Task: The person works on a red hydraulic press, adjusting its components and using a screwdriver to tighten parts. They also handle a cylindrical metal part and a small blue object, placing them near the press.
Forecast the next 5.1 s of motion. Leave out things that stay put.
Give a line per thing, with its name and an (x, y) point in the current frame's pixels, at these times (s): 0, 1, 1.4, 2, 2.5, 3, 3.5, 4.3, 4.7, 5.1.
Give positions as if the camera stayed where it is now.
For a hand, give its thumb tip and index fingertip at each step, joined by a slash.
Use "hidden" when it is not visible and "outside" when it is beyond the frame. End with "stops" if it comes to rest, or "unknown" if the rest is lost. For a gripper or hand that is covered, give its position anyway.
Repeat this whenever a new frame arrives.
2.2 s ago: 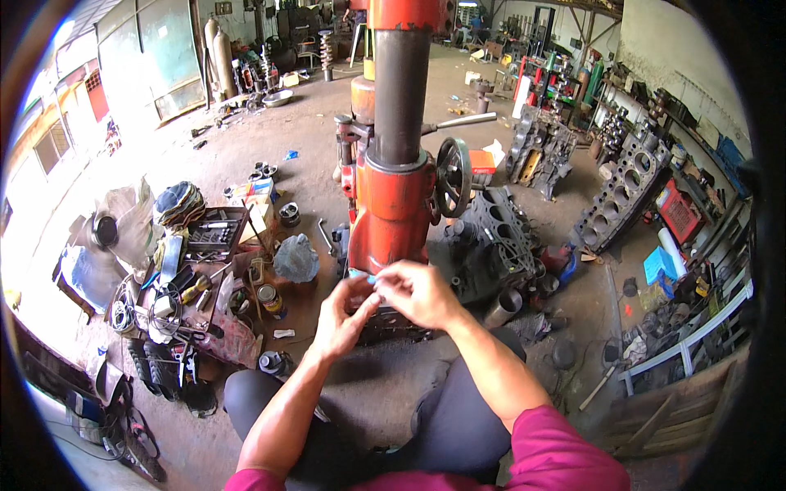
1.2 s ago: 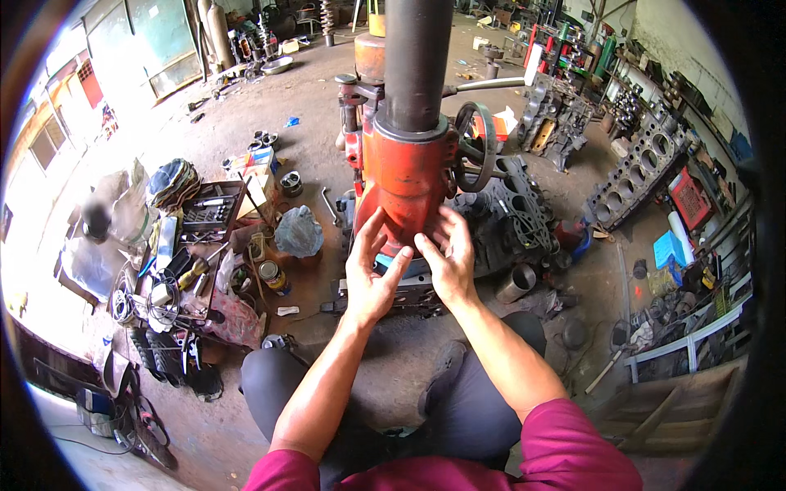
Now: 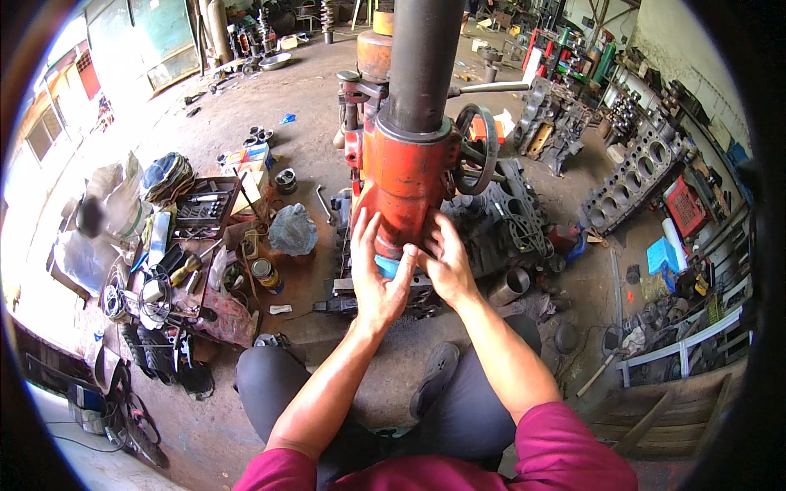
red threaded metal collar: (395, 248) (400, 243) (400, 240) (402, 241) (404, 244) (407, 247) (395, 250) (406, 240) (407, 236) (410, 232)
left hand: (412, 250)/(376, 212) (404, 250)/(371, 213) (403, 247)/(376, 213) (397, 242)/(377, 213) (395, 240)/(370, 215) (397, 242)/(377, 215) (380, 238)/(360, 215) (404, 240)/(379, 215) stops
right hand: (409, 245)/(434, 206) (407, 246)/(436, 207) (411, 244)/(438, 207) (410, 239)/(429, 208) (415, 234)/(432, 204) (425, 227)/(446, 201) (406, 238)/(423, 212) (416, 238)/(426, 209) (424, 232)/(441, 202) (426, 230)/(440, 202)

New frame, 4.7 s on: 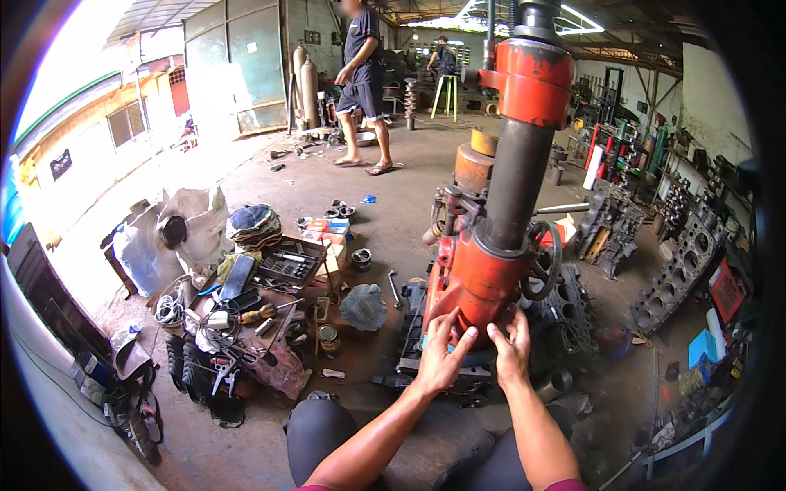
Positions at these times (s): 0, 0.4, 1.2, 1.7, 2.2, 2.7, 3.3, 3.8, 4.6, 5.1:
left hand: (474, 334)/(456, 308) (475, 332)/(456, 307) (483, 336)/(457, 309) (484, 336)/(457, 308) (489, 340)/(461, 306) (478, 332)/(449, 303) (480, 335)/(458, 305) (470, 333)/(455, 307) (469, 332)/(453, 306) (461, 325)/(443, 302)

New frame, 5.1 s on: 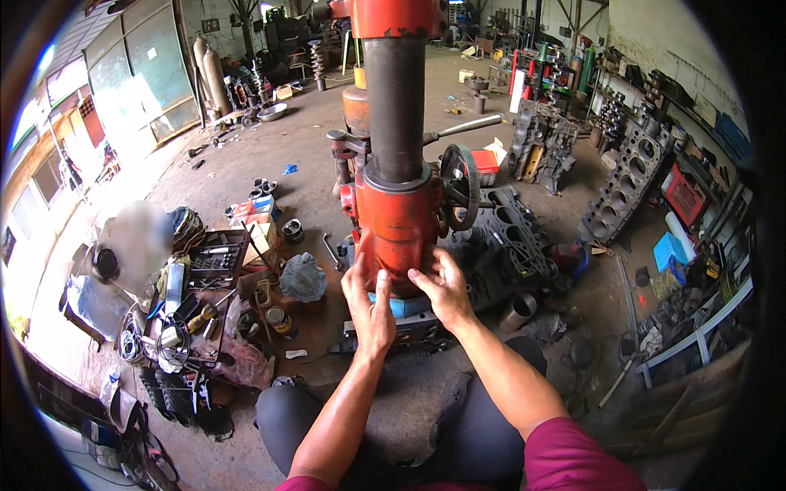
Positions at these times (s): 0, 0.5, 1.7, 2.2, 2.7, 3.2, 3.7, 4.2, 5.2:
left hand: (389, 275)/(365, 254) (394, 276)/(372, 256) (407, 283)/(376, 256) (403, 282)/(372, 256) (404, 282)/(377, 254) (384, 273)/(360, 255) (394, 277)/(374, 255) (391, 276)/(376, 257) (399, 280)/(376, 255)
right hand: (412, 271)/(421, 244) (408, 274)/(423, 245) (408, 279)/(425, 245) (409, 275)/(425, 244) (415, 270)/(435, 236) (407, 276)/(424, 247) (407, 273)/(421, 244) (413, 268)/(436, 238) (413, 269)/(432, 239)

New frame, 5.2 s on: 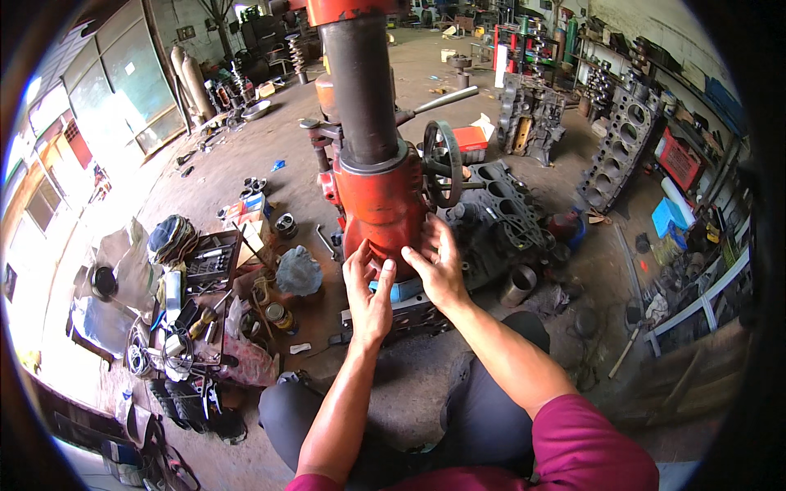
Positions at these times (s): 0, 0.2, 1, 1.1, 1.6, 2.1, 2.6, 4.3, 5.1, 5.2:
left hand: (389, 264)/(364, 241) (374, 261)/(345, 244) (373, 260)/(343, 242) (372, 259)/(344, 242) (382, 261)/(362, 242) (396, 263)/(370, 242) (384, 255)/(356, 242) (388, 260)/(353, 241) (396, 266)/(363, 243) (398, 267)/(366, 243)

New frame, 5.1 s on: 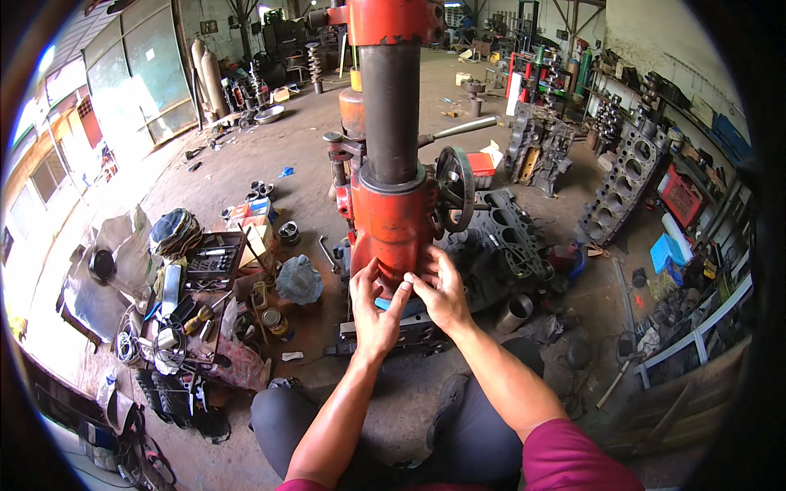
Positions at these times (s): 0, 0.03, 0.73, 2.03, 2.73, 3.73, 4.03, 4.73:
left hand: (401, 284)/(369, 258) (402, 285)/(373, 259) (398, 280)/(373, 258) (394, 279)/(373, 255) (400, 281)/(373, 259) (414, 279)/(379, 258) stops
right hand: (408, 275)/(424, 245) (407, 274)/(425, 244) (402, 279)/(420, 248) (404, 278)/(418, 249) (408, 276)/(423, 244) (422, 276)/(425, 244) stops

